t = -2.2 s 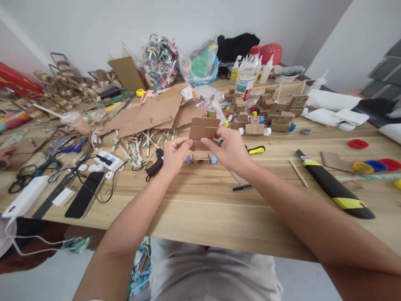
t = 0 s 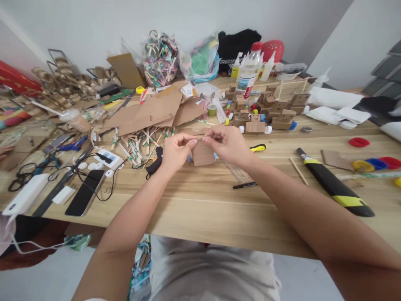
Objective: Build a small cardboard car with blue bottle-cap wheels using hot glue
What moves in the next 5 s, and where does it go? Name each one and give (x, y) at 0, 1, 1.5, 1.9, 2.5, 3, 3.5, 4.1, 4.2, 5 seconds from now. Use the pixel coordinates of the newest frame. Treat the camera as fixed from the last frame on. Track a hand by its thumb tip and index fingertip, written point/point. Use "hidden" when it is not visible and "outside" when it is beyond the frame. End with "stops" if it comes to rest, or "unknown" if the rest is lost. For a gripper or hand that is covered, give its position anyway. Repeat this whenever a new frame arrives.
small folded brown cardboard piece: (203, 150) (201, 151) (202, 152) (201, 152) (201, 155) (202, 160) (202, 161) (205, 162) (206, 160) (206, 155)
cardboard car with blue bottle-cap wheels: (202, 157) (201, 157) (202, 157) (201, 157) (201, 158) (199, 158) (197, 157) stops
left hand: (199, 141)/(194, 141) (196, 168)/(198, 144) (195, 164)/(194, 156) (195, 163)/(191, 160) (195, 163)/(198, 156) (193, 161)/(198, 160) (193, 161)/(196, 161) (194, 161)/(200, 159) (196, 160)/(201, 159) (202, 157)/(201, 158)
right hand: (201, 140)/(202, 145) (204, 148)/(198, 151) (204, 151)/(208, 159) (205, 151)/(208, 156) (202, 171)/(204, 159) (198, 166)/(202, 157) (198, 169)/(202, 155) (199, 170)/(195, 148) (201, 169)/(196, 148) (205, 159)/(198, 152)

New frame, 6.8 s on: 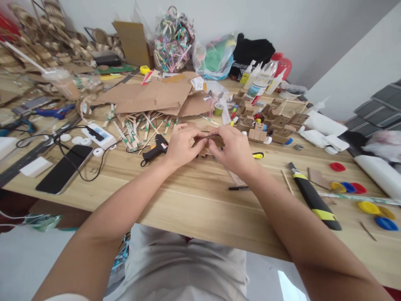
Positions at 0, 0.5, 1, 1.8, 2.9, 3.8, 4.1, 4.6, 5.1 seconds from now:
small folded brown cardboard piece: (207, 140) (203, 138) (199, 136) (205, 139) (209, 140) (208, 142) (211, 132) (211, 132) (207, 134)
left hand: (205, 140)/(206, 141) (200, 134)/(203, 136) (200, 130)/(197, 132) (207, 128)/(200, 134) (212, 133)/(206, 137) (210, 132)/(201, 135) (201, 118)/(211, 133) (208, 131)/(206, 126) (204, 127)/(204, 127)
right hand: (208, 140)/(205, 140) (210, 139)/(197, 134) (203, 143)/(189, 130) (201, 146)/(195, 129) (209, 138)/(209, 147) (209, 135)/(218, 144) (216, 123)/(221, 140) (211, 132)/(204, 131) (199, 141)/(200, 128)

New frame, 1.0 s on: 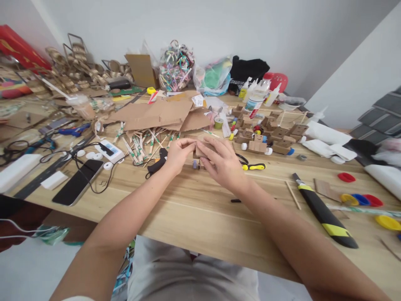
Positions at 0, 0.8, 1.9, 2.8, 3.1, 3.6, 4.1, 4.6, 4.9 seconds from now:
small folded brown cardboard piece: (200, 150) (205, 153) (208, 154) (207, 155) (210, 146) (210, 146) (207, 148) (207, 150) (211, 151)
left hand: (201, 144)/(197, 146) (206, 143)/(201, 148) (210, 147)/(206, 151) (209, 146)/(202, 149) (201, 134)/(211, 147) (206, 146)/(206, 140) (203, 142)/(204, 141) (205, 147)/(206, 144) (201, 142)/(209, 149)
right hand: (204, 156)/(190, 145) (202, 159)/(195, 144) (208, 151)/(209, 160) (208, 149)/(217, 157) (213, 139)/(220, 153) (210, 146)/(204, 145) (200, 155)/(200, 143) (204, 155)/(198, 144) (219, 157)/(207, 144)

